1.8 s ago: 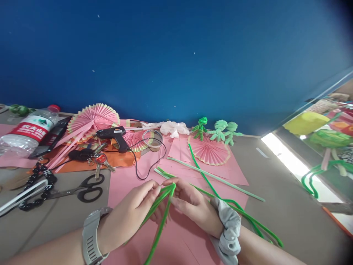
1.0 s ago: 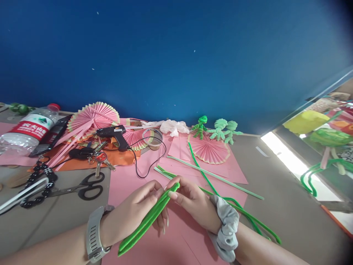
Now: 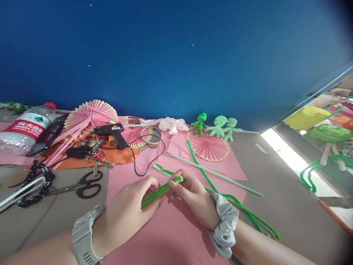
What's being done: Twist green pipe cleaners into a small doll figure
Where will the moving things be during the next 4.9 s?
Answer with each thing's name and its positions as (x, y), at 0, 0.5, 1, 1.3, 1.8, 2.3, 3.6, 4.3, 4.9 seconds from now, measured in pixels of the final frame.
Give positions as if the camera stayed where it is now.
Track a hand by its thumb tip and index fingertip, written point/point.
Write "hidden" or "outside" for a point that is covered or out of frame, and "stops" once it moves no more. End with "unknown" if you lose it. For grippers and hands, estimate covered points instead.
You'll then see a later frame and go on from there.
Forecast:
folded bright green pipe cleaner bundle: (153, 196) (161, 184) (166, 175) (165, 172) (162, 180) (155, 207) (170, 197) (172, 197) (170, 191)
left hand: (161, 197)/(160, 193) (154, 187)/(155, 193) (151, 180)/(146, 190) (146, 174)/(145, 181) (135, 164)/(143, 167) (162, 191)/(167, 210) (167, 198)/(167, 217) (168, 200)/(164, 215) (165, 193)/(166, 210)
right hand: (172, 181)/(173, 183) (181, 171)/(184, 175) (189, 164)/(190, 169) (190, 165)/(191, 170) (186, 169)/(186, 172) (175, 182)/(174, 185) (167, 206)/(165, 198) (166, 205)/(167, 200) (169, 191)/(170, 193)

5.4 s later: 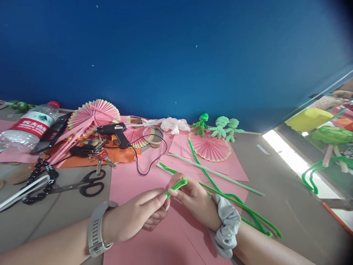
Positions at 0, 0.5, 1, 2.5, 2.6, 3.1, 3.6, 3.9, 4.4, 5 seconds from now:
folded bright green pipe cleaner bundle: (174, 188) (174, 189) (173, 191) (170, 186) (169, 184) (170, 186) (169, 184) (169, 198) (172, 208) (173, 198)
right hand: (172, 189)/(172, 191) (170, 191)/(172, 191) (170, 197)/(170, 194) (177, 183)/(175, 182) (178, 183)/(177, 182) (177, 184)/(175, 185) (183, 175)/(177, 183) (180, 192)/(174, 198) (183, 201)/(177, 209) (176, 200)/(170, 198)

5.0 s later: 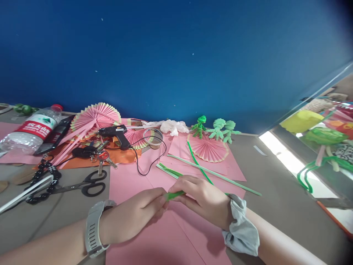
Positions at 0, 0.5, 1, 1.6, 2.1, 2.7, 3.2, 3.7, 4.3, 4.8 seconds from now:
folded bright green pipe cleaner bundle: (172, 196) (164, 177) (159, 172) (158, 171) (156, 170) (167, 195) (177, 205) (172, 190) (169, 186) (158, 209)
pale mint green pipe cleaner: (215, 173) (214, 172) (206, 167) (194, 198) (193, 198) (197, 200) (178, 187) (204, 207) (196, 200) (185, 216)
left hand: (166, 195)/(162, 211) (162, 181)/(160, 193) (157, 178)/(157, 191) unknown
right hand: (174, 198)/(170, 196) (195, 166)/(189, 159) (195, 164)/(192, 165) (176, 188)/(174, 190) (174, 186)/(174, 190) (174, 191)/(170, 198) (183, 188)/(179, 196) (173, 212)/(170, 221) (171, 205)/(170, 209) (176, 194)/(178, 207)

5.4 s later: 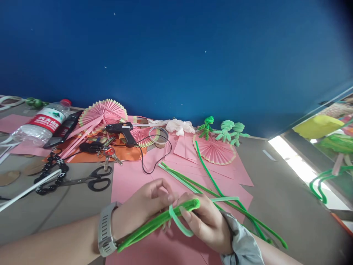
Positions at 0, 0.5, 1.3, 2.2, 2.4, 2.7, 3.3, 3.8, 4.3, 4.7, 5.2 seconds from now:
folded bright green pipe cleaner bundle: (160, 220) (183, 194) (169, 228) (177, 187) (177, 188) (178, 190) (179, 199) (177, 212) (176, 241) (181, 199) (176, 221)
pale mint green pipe cleaner: (190, 233) (187, 216) (189, 232) (189, 202) (189, 205) (190, 211) (183, 217) (178, 223) (205, 197) (183, 214) (206, 194)
left hand: (175, 190)/(170, 198) (164, 201)/(174, 192) (179, 223)/(171, 224) (159, 192)/(163, 194) (158, 191)/(163, 193) (156, 193)/(162, 197) (165, 200)/(162, 207) (171, 198)/(161, 213) (170, 219)/(164, 235) (165, 197)/(171, 196) (169, 217)/(164, 223)
right hand: (182, 208)/(184, 221) (182, 195)/(184, 207) (183, 216)/(185, 226) (177, 191)/(189, 204) (176, 193)/(191, 206) (177, 195)/(189, 213) (178, 201)/(185, 217) (179, 218)/(180, 224) (176, 236)/(183, 244) (180, 202)/(186, 213) (178, 228)/(181, 230)

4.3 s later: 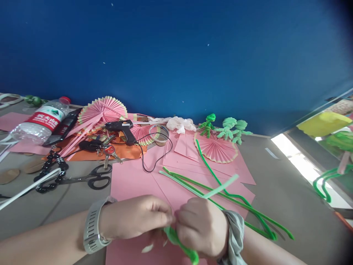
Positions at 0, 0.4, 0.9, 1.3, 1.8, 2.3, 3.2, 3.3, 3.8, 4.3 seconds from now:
folded bright green pipe cleaner bundle: (176, 241) (182, 198) (176, 221) (175, 249) (170, 197) (176, 189) (179, 192) (173, 188) (175, 187) (176, 190)
pale mint green pipe cleaner: (206, 197) (184, 213) (207, 194) (207, 198) (214, 187) (214, 209) (193, 204) (193, 195) (205, 192) (189, 205)
left hand: (170, 218)/(164, 235) (166, 197)/(172, 195) (169, 216)/(164, 222) (173, 254)/(160, 249) (171, 194)/(170, 213) (167, 198)/(165, 213) (175, 200)/(170, 217) (171, 191)/(169, 211) (170, 188)/(171, 204) (168, 193)/(169, 207)
right hand: (177, 236)/(183, 244) (181, 201)/(187, 213) (179, 228)/(181, 230) (178, 233)/(184, 240) (181, 195)/(186, 200) (181, 212)/(173, 221) (187, 209)/(184, 220) (186, 199)/(182, 207) (178, 199)/(175, 207) (182, 188)/(182, 187)

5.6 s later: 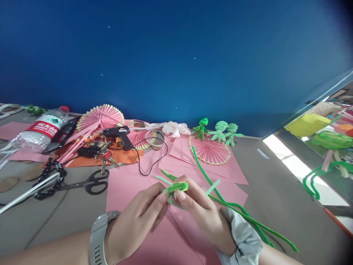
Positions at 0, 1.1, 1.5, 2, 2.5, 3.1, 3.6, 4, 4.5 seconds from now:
folded bright green pipe cleaner bundle: (173, 188) (164, 224) (161, 236) (163, 222) (163, 219) (159, 223) (162, 217) (161, 227) (162, 229)
pale mint green pipe cleaner: (186, 208) (200, 198) (199, 203) (201, 194) (199, 192) (198, 199) stops
left hand: (164, 191)/(169, 203) (159, 203)/(165, 205) (154, 201)/(158, 203) (162, 197)/(169, 194) (165, 207)/(173, 198) (153, 206)/(155, 212) (150, 207)/(158, 210) (154, 203)/(160, 204) (155, 207)/(157, 212)
right hand: (178, 190)/(176, 197) (171, 199)/(171, 208) (165, 211)/(167, 221) (171, 199)/(171, 206) (176, 199)/(174, 205) (170, 205)/(168, 212) (168, 206)/(169, 213) (169, 202)/(169, 212) (167, 206)/(169, 214)

